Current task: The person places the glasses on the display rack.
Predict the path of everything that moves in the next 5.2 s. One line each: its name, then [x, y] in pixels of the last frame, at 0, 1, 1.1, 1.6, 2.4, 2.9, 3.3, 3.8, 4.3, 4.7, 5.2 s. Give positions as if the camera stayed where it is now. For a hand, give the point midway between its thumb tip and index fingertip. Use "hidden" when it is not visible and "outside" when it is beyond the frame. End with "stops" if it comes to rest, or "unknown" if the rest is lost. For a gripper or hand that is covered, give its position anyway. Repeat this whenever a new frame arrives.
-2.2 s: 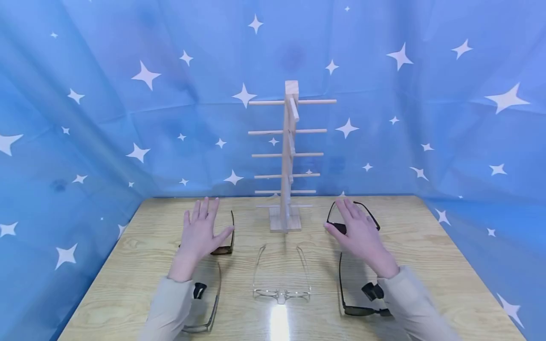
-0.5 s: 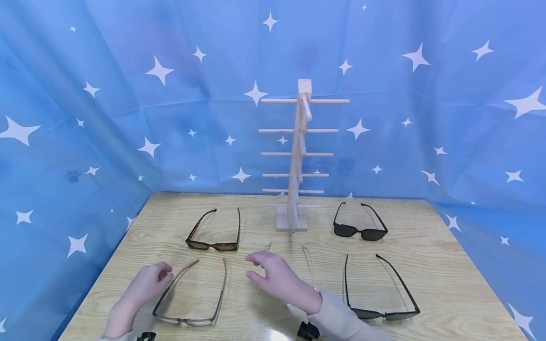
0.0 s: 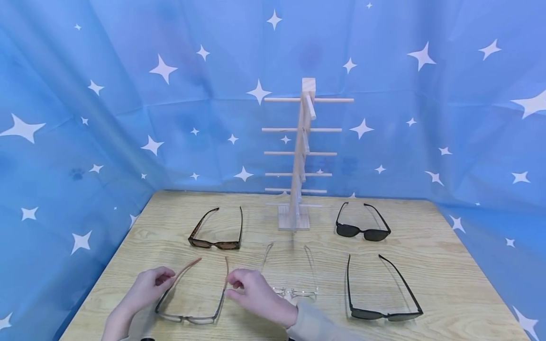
gray eyeglasses with orange temples: [190, 310] [190, 311] [190, 312] [194, 308] [230, 286] [261, 271] [276, 263] [291, 253] [298, 238] [299, 222] [297, 209]
left hand: [181, 279] [182, 286] [182, 286] [180, 281] [211, 266] [240, 253] [255, 244] [271, 234] [278, 220] [279, 206] [279, 194]
right hand: [232, 289] [226, 307] [226, 308] [229, 299] [267, 274] [295, 262] [312, 255] [326, 245] [333, 229] [332, 214] [329, 202]

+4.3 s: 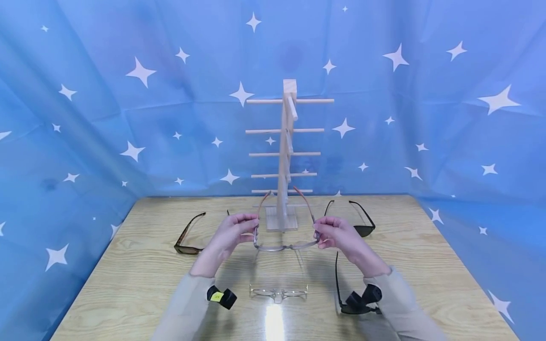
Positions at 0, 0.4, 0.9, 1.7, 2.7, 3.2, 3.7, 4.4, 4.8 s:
gray eyeglasses with orange temples: [286, 238] [286, 222] [284, 209] stops
left hand: [266, 221] [266, 207] [265, 196] [265, 197] [264, 198] [257, 200] [248, 206] [226, 217] [214, 220]
right hand: [320, 228] [319, 213] [315, 200] [313, 200] [317, 201] [320, 208] [315, 218] [294, 230] [274, 237]

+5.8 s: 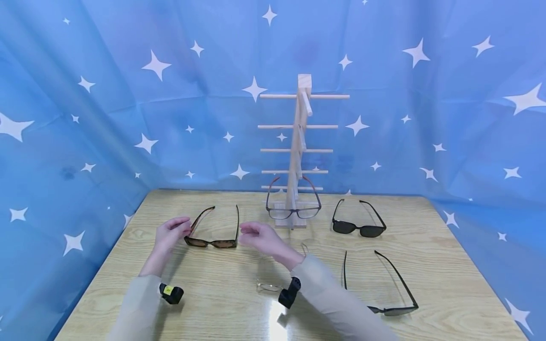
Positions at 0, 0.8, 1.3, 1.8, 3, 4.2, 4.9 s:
brown tortoiseshell sunglasses: [212, 237] [212, 237] [212, 237] [211, 237] [201, 241] [202, 241] [228, 239]
left hand: [196, 222] [196, 221] [198, 223] [198, 225] [187, 230] [177, 231] [203, 227]
right hand: [246, 232] [242, 229] [245, 232] [244, 231] [235, 231] [244, 223] [270, 219]

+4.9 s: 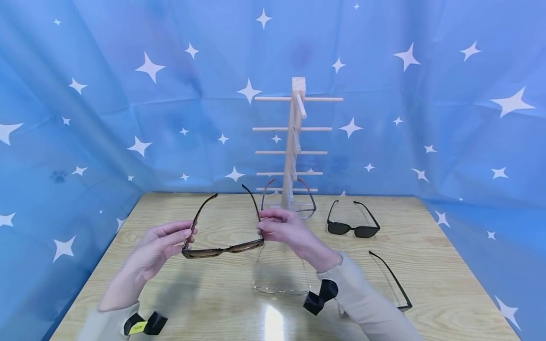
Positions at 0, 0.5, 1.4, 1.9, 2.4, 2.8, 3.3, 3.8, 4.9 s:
brown tortoiseshell sunglasses: [224, 241] [249, 238] [284, 223] [288, 204] [289, 192] stops
left hand: [198, 229] [223, 225] [259, 208] [264, 191] [266, 181] [268, 181] [267, 181] [268, 182] [257, 188]
right hand: [266, 221] [290, 219] [325, 209] [326, 192] [325, 180] [326, 179] [325, 181] [325, 181] [334, 190]

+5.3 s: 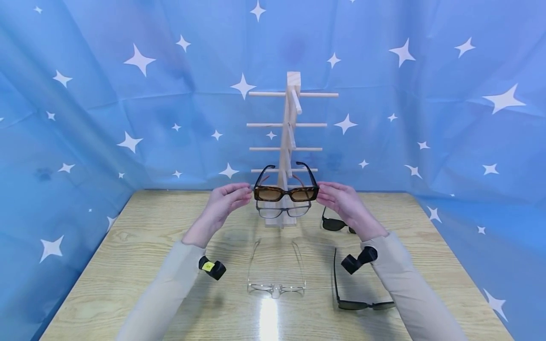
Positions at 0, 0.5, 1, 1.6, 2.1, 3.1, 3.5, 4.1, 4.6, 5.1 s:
clear thin-framed eyeglasses: [276, 279] [276, 279] [276, 279] [276, 279] [276, 279] [276, 279] [277, 279] [277, 281] [281, 281] [289, 280]
left hand: [255, 188] [252, 193] [247, 207] [247, 232] [248, 248] [256, 263] [257, 266] [258, 266] [259, 266] [264, 263]
right hand: [327, 185] [328, 187] [328, 214] [316, 244] [312, 253] [308, 265] [304, 268] [305, 268] [311, 265] [323, 262]

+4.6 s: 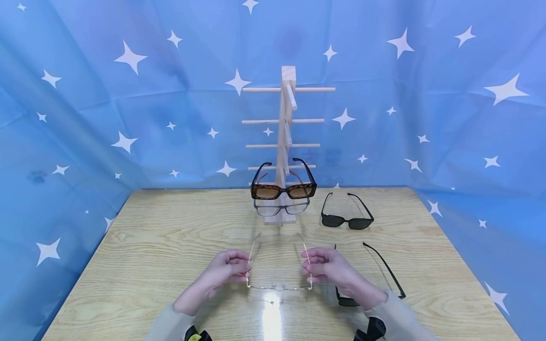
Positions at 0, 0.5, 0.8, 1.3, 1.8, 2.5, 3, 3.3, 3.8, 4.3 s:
clear thin-framed eyeglasses: [280, 279] [288, 279] [291, 275] [295, 255] [295, 227] [289, 185] [287, 167] stops
left hand: [258, 265] [263, 262] [264, 257] [264, 238] [263, 209] [259, 168] [259, 152] stops
right hand: [311, 263] [321, 260] [325, 255] [330, 232] [333, 202] [327, 165] [322, 150] [320, 147] stops

